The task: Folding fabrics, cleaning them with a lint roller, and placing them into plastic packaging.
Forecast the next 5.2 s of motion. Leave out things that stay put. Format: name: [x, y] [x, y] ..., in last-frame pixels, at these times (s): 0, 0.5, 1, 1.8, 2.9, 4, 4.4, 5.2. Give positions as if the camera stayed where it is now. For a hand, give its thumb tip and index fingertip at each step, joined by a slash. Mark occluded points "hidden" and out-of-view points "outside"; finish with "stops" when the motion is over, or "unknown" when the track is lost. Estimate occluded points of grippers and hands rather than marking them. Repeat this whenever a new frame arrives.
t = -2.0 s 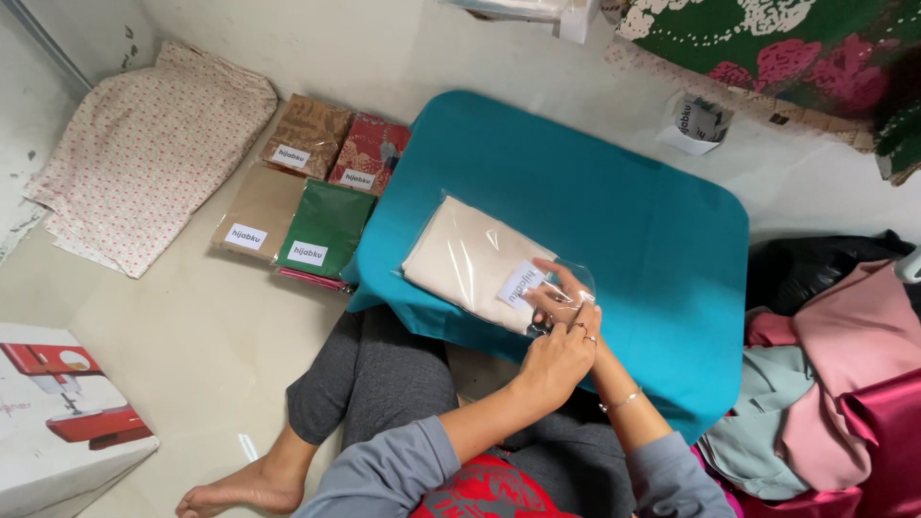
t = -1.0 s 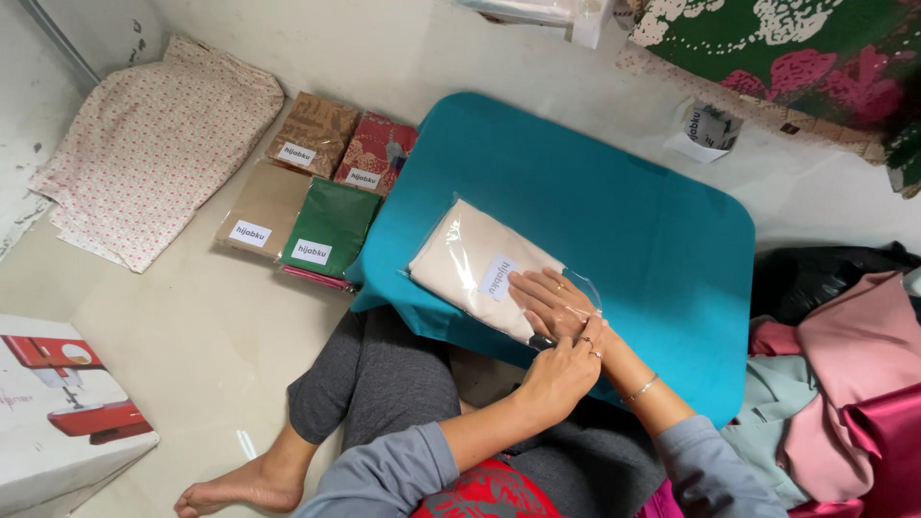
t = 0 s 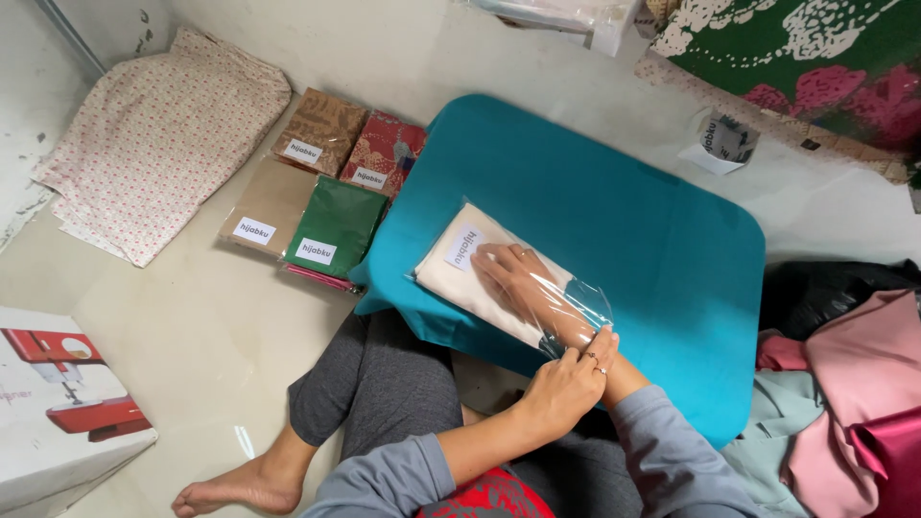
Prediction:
cream fabric in clear plastic bag: [501, 276] [500, 276] [499, 280] [607, 252] [561, 266] stops
left hand: [582, 369]/[613, 335] [580, 371]/[611, 338] [563, 289]/[567, 258] [605, 216]/[595, 200] [509, 329]/[517, 318] [531, 294]/[532, 296] [553, 302]/[558, 282] [558, 287]/[561, 245]
right hand: [483, 274]/[474, 256] [477, 282]/[466, 258] [557, 353]/[548, 322] [690, 269]/[674, 265] [590, 357]/[584, 340] [594, 308]/[600, 310] [600, 296]/[608, 270] [562, 244]/[567, 218]

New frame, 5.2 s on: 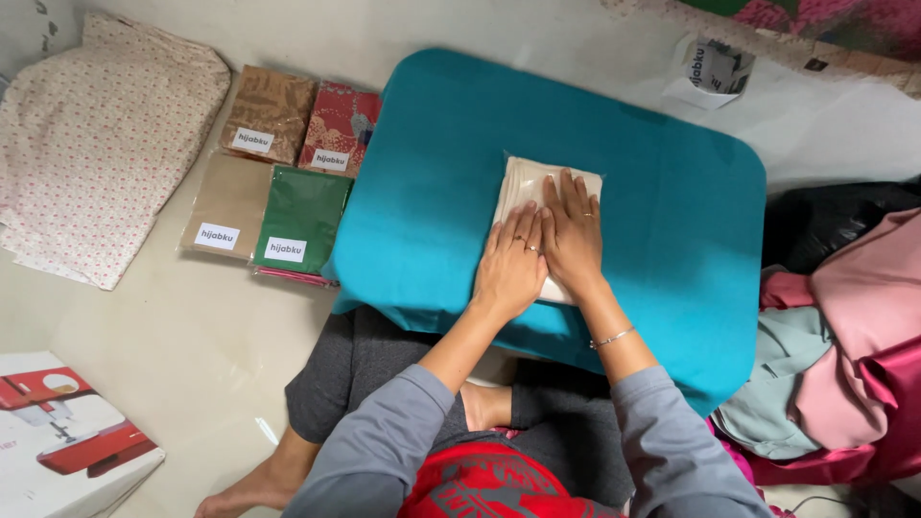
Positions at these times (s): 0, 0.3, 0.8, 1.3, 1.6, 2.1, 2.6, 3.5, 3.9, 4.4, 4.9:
cream fabric in clear plastic bag: [547, 227] [546, 226] [548, 227] [544, 232] [545, 231] [546, 232] [546, 232] [548, 231] [551, 221] [550, 263] [528, 263]
white hijabku label card: hidden hidden hidden hidden hidden hidden hidden hidden hidden [535, 325] [528, 308]
left hand: [544, 258]/[541, 212] [543, 257]/[540, 211] [544, 255]/[540, 213] [554, 227]/[546, 186] [555, 228]/[547, 185] [553, 227]/[552, 187] [551, 228]/[553, 188] [515, 312]/[522, 273] [497, 273]/[510, 251] [523, 183]/[523, 178] [508, 224]/[493, 204]
right hand: [543, 211]/[546, 180] [542, 211]/[546, 180] [543, 211]/[545, 182] [558, 204]/[565, 172] [557, 203]/[565, 172] [555, 203]/[563, 173] [555, 205]/[569, 169] [579, 304]/[579, 292] [592, 271]/[590, 263] [649, 196]/[629, 198] [561, 252]/[598, 202]

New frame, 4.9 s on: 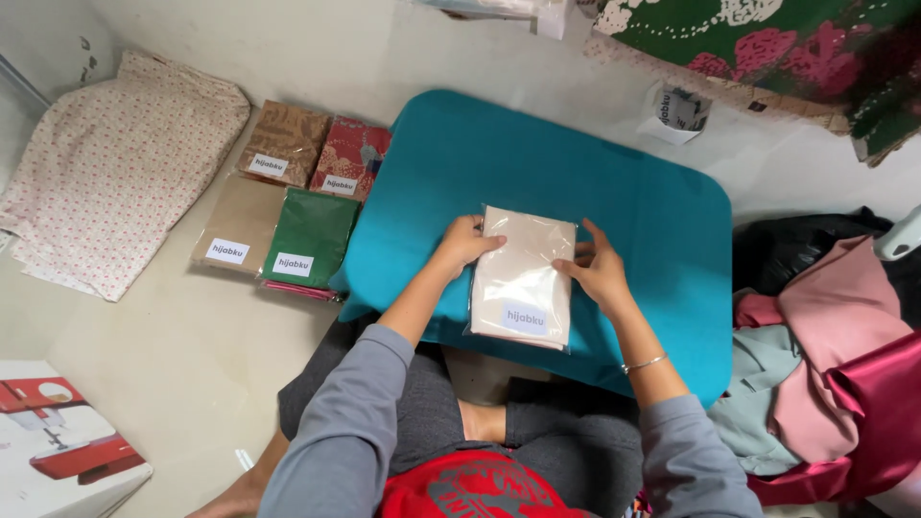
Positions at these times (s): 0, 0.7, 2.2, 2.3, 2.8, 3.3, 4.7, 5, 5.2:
cream fabric in clear plastic bag: [524, 276] [519, 274] [316, 240] [319, 240] [305, 235] [306, 236] [314, 239] stops
white hijabku label card: [524, 318] [517, 315] [314, 277] [315, 277] [293, 268] [293, 266] [304, 270] stops
dark red satin fabric: [875, 406] [875, 406] [875, 406] [875, 406] [875, 406] [875, 406] outside outside outside
left hand: [505, 240]/[491, 224] [505, 246]/[496, 229] [292, 205]/[285, 212] [295, 205]/[287, 212] [343, 222]/[323, 196] [346, 219]/[326, 198] [431, 208]/[417, 175] [506, 253]/[507, 213] [640, 417]/[681, 300]
right hand: [554, 264]/[586, 221] [498, 280]/[508, 239] [567, 306]/[569, 278] [567, 306]/[569, 278] [564, 303]/[566, 276] [562, 301]/[565, 275] outside outside [915, 320]/outside

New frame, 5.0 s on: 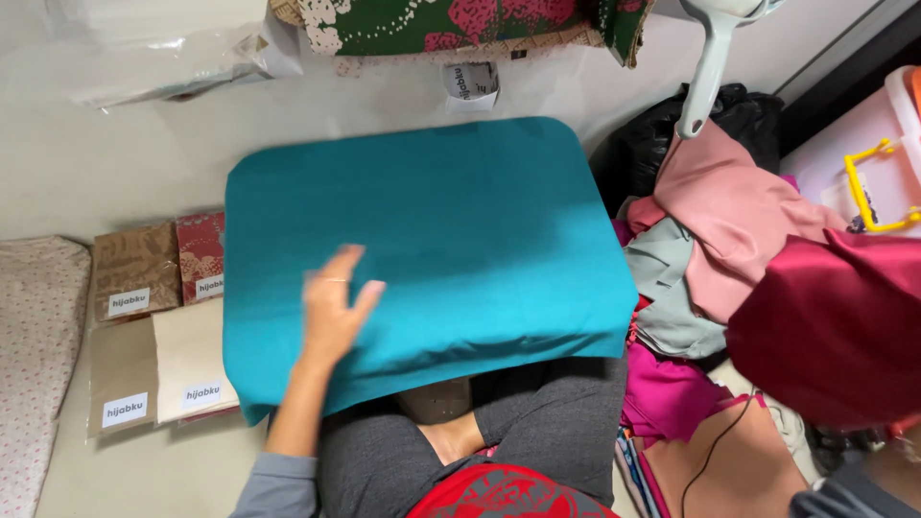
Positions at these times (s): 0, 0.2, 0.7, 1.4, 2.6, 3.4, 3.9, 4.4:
dark red satin fabric: [832, 324] [805, 361] [457, 303] [459, 322] [572, 369] [617, 367] [602, 366] [562, 402]
left hand: [380, 286]/[363, 249] [525, 403]/[513, 278] [440, 293]/[439, 281] [438, 285]/[450, 260] [437, 379]/[431, 375] [406, 317]/[405, 310] [365, 316]/[379, 304] [323, 378]/[347, 375]
right hand: [877, 205]/[881, 209] [755, 169]/[764, 162] [494, 273]/[487, 242] [485, 300]/[455, 264] [770, 295]/[700, 261] unknown

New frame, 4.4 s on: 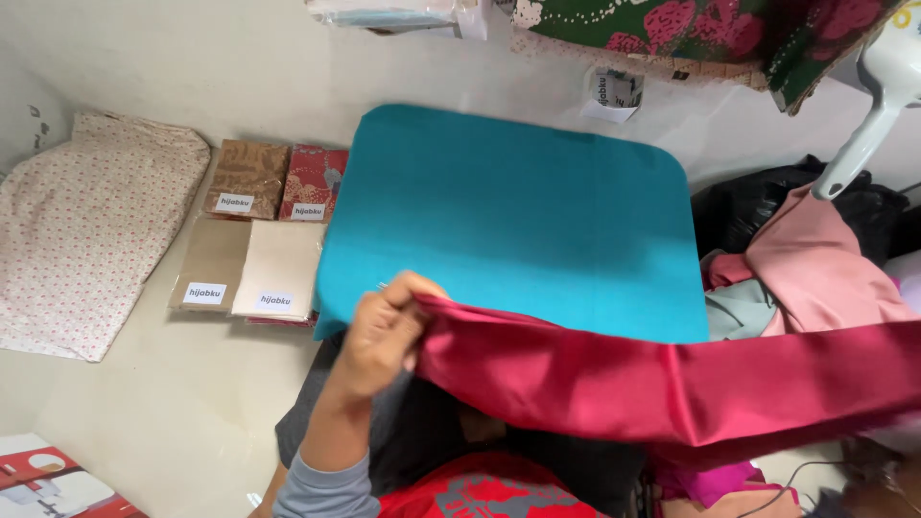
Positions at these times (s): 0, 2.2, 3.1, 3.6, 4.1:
dark red satin fabric: [662, 381] [555, 236] [516, 222] [515, 231] [515, 231]
lint roller: [881, 101] [881, 101] [881, 101] [833, 99] [664, 93]
left hand: [428, 303]/[447, 309] [281, 20]/[274, 26] [418, 163]/[398, 126] [422, 187]/[401, 157] [411, 223]/[389, 193]

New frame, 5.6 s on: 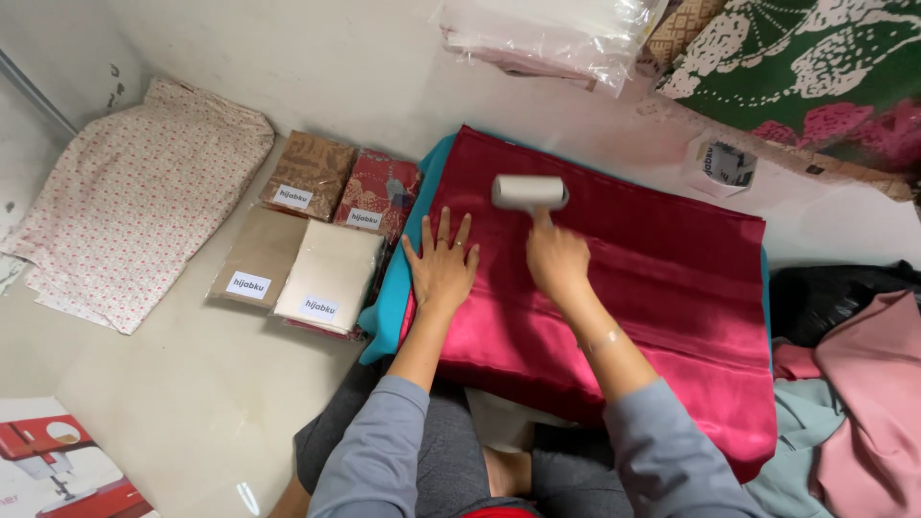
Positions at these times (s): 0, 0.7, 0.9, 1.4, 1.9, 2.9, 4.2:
lint roller: [531, 197] [618, 225] [625, 196] [701, 245] [777, 293] [619, 333] [484, 286]
left hand: [475, 245]/[466, 215] [477, 244]/[463, 213] [477, 245]/[463, 214] [473, 245]/[460, 214] [472, 245]/[458, 214] [452, 293]/[437, 258] [461, 294]/[433, 249]
right hand: [536, 237]/[544, 213] [602, 267]/[614, 244] [601, 230]/[615, 212] [652, 279]/[666, 266] [695, 332]/[712, 316] [631, 357]/[614, 327] [508, 326]/[499, 294]

